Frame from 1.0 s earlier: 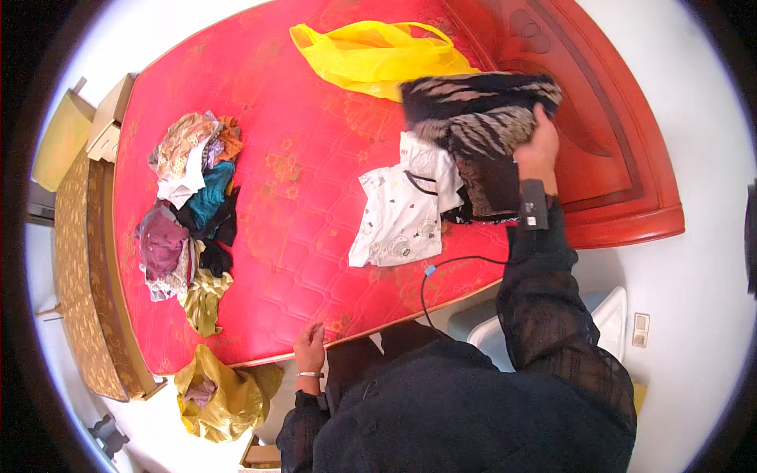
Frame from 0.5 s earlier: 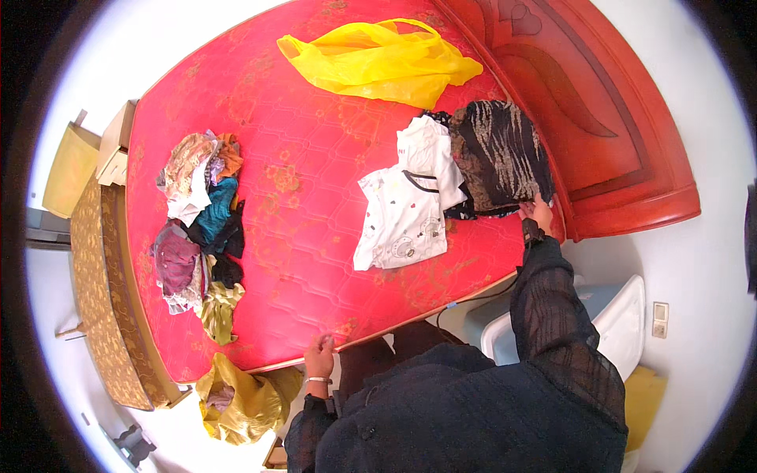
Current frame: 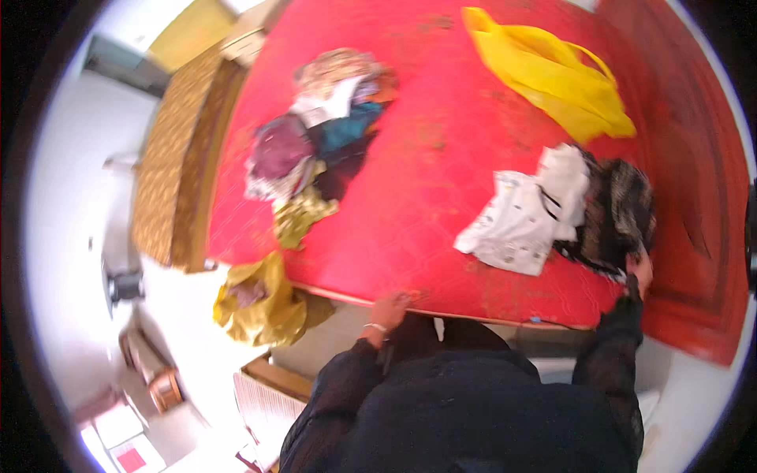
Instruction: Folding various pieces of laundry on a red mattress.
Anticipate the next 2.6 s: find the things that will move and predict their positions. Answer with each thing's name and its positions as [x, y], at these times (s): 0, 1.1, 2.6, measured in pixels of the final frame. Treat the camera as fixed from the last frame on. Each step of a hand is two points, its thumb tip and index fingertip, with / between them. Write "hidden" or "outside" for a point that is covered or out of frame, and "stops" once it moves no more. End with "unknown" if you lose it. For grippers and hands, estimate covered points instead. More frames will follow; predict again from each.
black stockings: [332, 183] [340, 156] [409, 223]
left hand: [424, 294]/[422, 291] [373, 180]/[357, 167] [431, 285]/[435, 276]
right hand: [651, 264]/[653, 258] [519, 273]/[519, 276] [451, 265]/[454, 263]

